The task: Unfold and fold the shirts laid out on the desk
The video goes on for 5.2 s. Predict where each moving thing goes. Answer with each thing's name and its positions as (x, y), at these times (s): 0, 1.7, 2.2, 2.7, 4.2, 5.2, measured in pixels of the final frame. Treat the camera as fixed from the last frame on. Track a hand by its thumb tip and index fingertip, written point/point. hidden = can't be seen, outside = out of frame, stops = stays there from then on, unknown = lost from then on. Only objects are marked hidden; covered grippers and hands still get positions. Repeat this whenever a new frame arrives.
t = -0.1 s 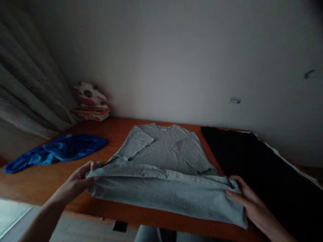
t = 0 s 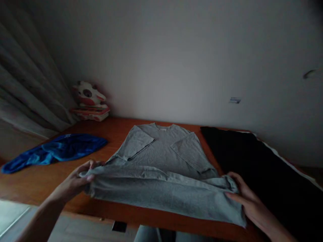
gray T-shirt: (164, 172) (161, 166) (163, 175) (160, 176) (164, 164) (164, 152)
left hand: (96, 175)/(91, 171) (102, 176)/(99, 176) (92, 180)/(89, 187) (103, 174)/(99, 177) (127, 136)/(125, 137) (127, 142)/(123, 142)
right hand: (226, 186)/(224, 174) (224, 195)/(230, 201) unknown

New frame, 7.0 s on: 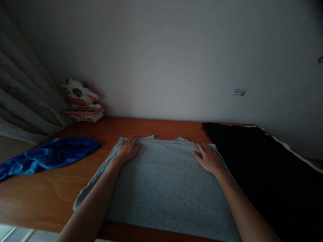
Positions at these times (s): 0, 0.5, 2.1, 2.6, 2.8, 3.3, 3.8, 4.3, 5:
gray T-shirt: (166, 183) (166, 183) (166, 183) (168, 184) (175, 190) outside outside (258, 174) (258, 174)
left hand: (140, 145)/(138, 138) (157, 155)/(157, 148) (133, 143)/(128, 139) (129, 142)/(127, 143) unknown
right hand: (193, 152)/(197, 144) (188, 154)/(184, 148) (197, 151)/(202, 146) (204, 155)/(206, 152) (210, 161)/(212, 161) (321, 188)/outside outside (275, 173)/(271, 165) (177, 152)/(177, 145)

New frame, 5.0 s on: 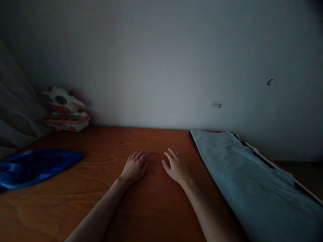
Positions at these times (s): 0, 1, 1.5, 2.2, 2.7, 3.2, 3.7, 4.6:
blue marathon T-shirt: (36, 166) (36, 166) (36, 166) (157, 157) (154, 169) (151, 180) (155, 169) (143, 180)
left hand: (146, 162)/(148, 154) (128, 155)/(125, 150) (108, 155)/(100, 155) (156, 178)/(155, 177) (148, 168)/(149, 167) (145, 165)/(146, 163) (143, 165)/(145, 155) (136, 161)/(134, 156)
right hand: (165, 160)/(165, 153) (162, 168)/(164, 160) (162, 168)/(164, 160) (172, 156)/(173, 151) (161, 165)/(167, 172) (168, 163)/(168, 159) (177, 156)/(179, 153) (177, 158)/(182, 150)

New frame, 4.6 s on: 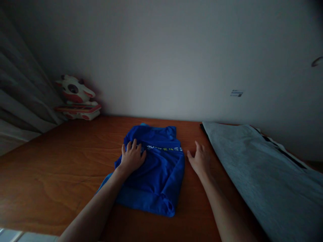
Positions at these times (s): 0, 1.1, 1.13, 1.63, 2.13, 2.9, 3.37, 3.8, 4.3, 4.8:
blue marathon T-shirt: (151, 168) (156, 164) (156, 164) (155, 164) (160, 161) (162, 157) (166, 151) (158, 151) (160, 152) (164, 171)
left hand: (145, 150)/(143, 145) (137, 148)/(135, 151) (137, 147)/(136, 150) (139, 144)/(137, 151) (164, 169)/(170, 171) (149, 140)/(148, 146) unknown
right hand: (188, 150)/(192, 142) (169, 157)/(167, 158) (169, 157)/(168, 158) (170, 157)/(169, 159) (167, 157)/(171, 160) (189, 143)/(179, 145) (203, 143)/(203, 140) (187, 151)/(184, 148) (195, 145)/(194, 143) (176, 158)/(186, 153)

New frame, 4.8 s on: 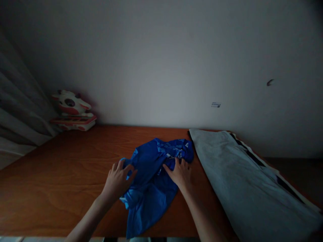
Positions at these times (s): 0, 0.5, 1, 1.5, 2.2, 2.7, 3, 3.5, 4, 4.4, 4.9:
blue marathon T-shirt: (154, 177) (159, 181) (163, 181) (156, 186) (158, 182) (159, 188) (161, 188) (155, 187) (154, 179) (155, 174) (154, 172)
left hand: (136, 171)/(135, 170) (143, 167)/(141, 163) (152, 150)/(150, 152) (100, 159)/(98, 158) (127, 144)/(126, 142) (125, 165)/(129, 161) (123, 184)/(126, 180) (120, 182)/(128, 177) unknown
right hand: (166, 165)/(175, 159) (190, 164)/(188, 158) (197, 157)/(198, 155) (198, 167)/(200, 165) (189, 146)/(189, 152) (186, 169)/(188, 169) (188, 197)/(187, 191) (186, 173)/(186, 173) (175, 150)/(176, 148) (176, 175)/(177, 167) (185, 206)/(182, 198)

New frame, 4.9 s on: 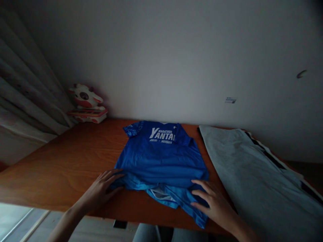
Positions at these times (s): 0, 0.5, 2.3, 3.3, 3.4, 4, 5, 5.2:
blue marathon T-shirt: (163, 165) (160, 163) (164, 179) (155, 183) (155, 182) (155, 179) (154, 176) (154, 176)
left hand: (120, 186)/(125, 175) (109, 181)/(104, 179) (103, 175)/(104, 179) (145, 161)/(145, 154) (146, 159)/(146, 153) (129, 145)/(129, 142) (135, 146)/(130, 140) (132, 145)/(128, 140)
right hand: (194, 200)/(191, 193) (198, 194)/(201, 181) (223, 192)/(219, 195) (181, 168)/(181, 164) (182, 165)/(181, 164) (198, 153)/(197, 149) (183, 145)/(186, 140) (189, 143)/(189, 140)

